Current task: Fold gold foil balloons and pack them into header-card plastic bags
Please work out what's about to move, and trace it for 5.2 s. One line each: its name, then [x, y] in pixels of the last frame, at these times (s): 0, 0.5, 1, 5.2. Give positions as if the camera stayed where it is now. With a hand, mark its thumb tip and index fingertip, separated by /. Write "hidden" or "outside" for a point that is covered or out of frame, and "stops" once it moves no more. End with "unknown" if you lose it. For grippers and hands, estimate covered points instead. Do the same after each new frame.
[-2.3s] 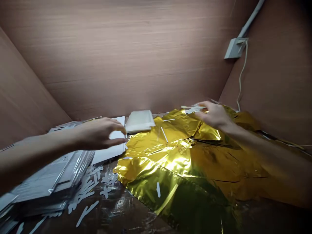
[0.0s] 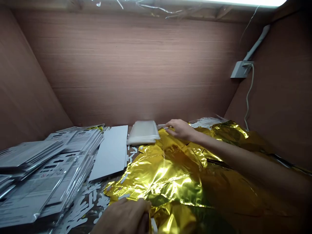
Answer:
gold foil balloon: hidden [153, 193] [157, 197] [146, 188]
right hand: [167, 132]/[167, 131] [160, 169]/[161, 173] [91, 198]/[59, 188] [154, 198]/[146, 192]

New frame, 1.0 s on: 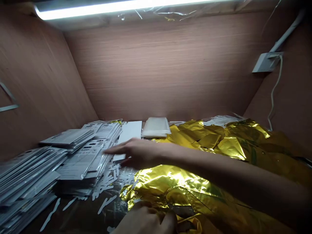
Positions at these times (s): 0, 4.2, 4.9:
gold foil balloon: [166, 185] [155, 173] [156, 173]
right hand: [119, 166]/[100, 155] [163, 178]/[157, 174] [165, 179]/[158, 173]

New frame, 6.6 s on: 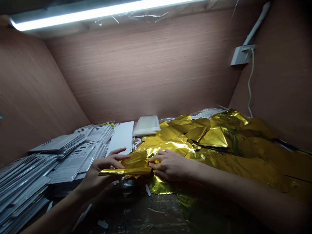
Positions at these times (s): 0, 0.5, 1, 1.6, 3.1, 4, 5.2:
gold foil balloon: [141, 164] [152, 167] [153, 169] [149, 165] [153, 165] [156, 168] [154, 172]
left hand: [125, 173]/[126, 169] [135, 187]/[142, 185] [137, 198]/[146, 194] [140, 188]/[148, 188] [153, 162]/[155, 153] [153, 174]/[156, 167] [149, 158]/[155, 163]
right hand: [154, 174]/[148, 167] [169, 152]/[164, 140] [172, 151]/[181, 142] [166, 145]/[163, 138] [157, 165]/[158, 151] [158, 165]/[164, 157] [156, 166]/[164, 158]

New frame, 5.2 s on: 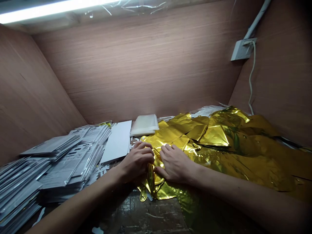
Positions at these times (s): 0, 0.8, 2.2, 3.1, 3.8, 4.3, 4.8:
gold foil balloon: [152, 174] [155, 170] [156, 165] [150, 174] [152, 176] [152, 176] [155, 157]
left hand: [146, 159]/[153, 164] [156, 169]/[156, 162] [156, 178]/[162, 168] [147, 182]/[153, 168] [146, 186]/[157, 185] [150, 200]/[163, 192] [113, 156]/[115, 160]
right hand: [154, 167]/[162, 159] [157, 167]/[163, 160] [160, 157]/[157, 149] [160, 182]/[144, 173] unknown

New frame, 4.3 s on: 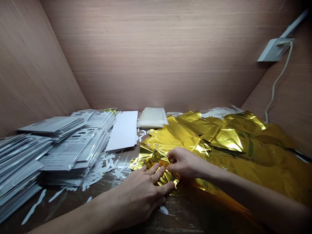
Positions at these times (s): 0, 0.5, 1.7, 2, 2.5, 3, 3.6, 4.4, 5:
gold foil balloon: [163, 170] [167, 152] [166, 179] [165, 178] [165, 178] [166, 180] [167, 181] [169, 182] hidden
white folding header card: [124, 130] [126, 127] [151, 152] [150, 151] [151, 150] [152, 150] [153, 151] [157, 150] [167, 177]
left hand: [163, 195]/[176, 189] [122, 144]/[122, 149] [172, 196]/[161, 167] [170, 197]/[159, 163] [167, 194]/[161, 159] [171, 198]/[161, 166] [170, 196]/[161, 168] [169, 197]/[165, 170] [171, 200]/[177, 176]
right hand: [171, 169]/[176, 168] [173, 153]/[178, 152] [167, 171]/[167, 173] [166, 172]/[164, 171] [165, 172]/[159, 165] [165, 174]/[162, 169] [168, 151]/[161, 145] [166, 151]/[165, 152] [173, 159]/[168, 164]

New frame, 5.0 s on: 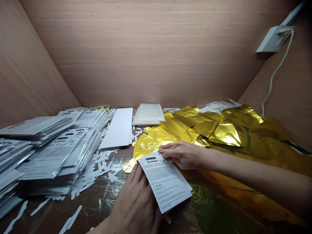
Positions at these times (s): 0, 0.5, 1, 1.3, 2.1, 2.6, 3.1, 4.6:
gold foil balloon: hidden hidden hidden [163, 183] [157, 172] [153, 178] [170, 166] [157, 169]
white folding header card: [165, 179] [168, 185] [163, 183] [148, 139] stops
left hand: [170, 203]/[176, 176] [150, 173]/[142, 175] [156, 165]/[149, 159] [132, 131]/[135, 142] [127, 176]/[131, 185] [129, 195]/[140, 195] [118, 188]/[132, 180] [128, 203]/[150, 199]
right hand: [170, 157]/[165, 164] [168, 182]/[168, 165] [170, 180]/[159, 148] [200, 145]/[191, 148] [190, 157]/[187, 145] [173, 168]/[174, 171] [209, 137]/[209, 139] [185, 159]/[177, 150]

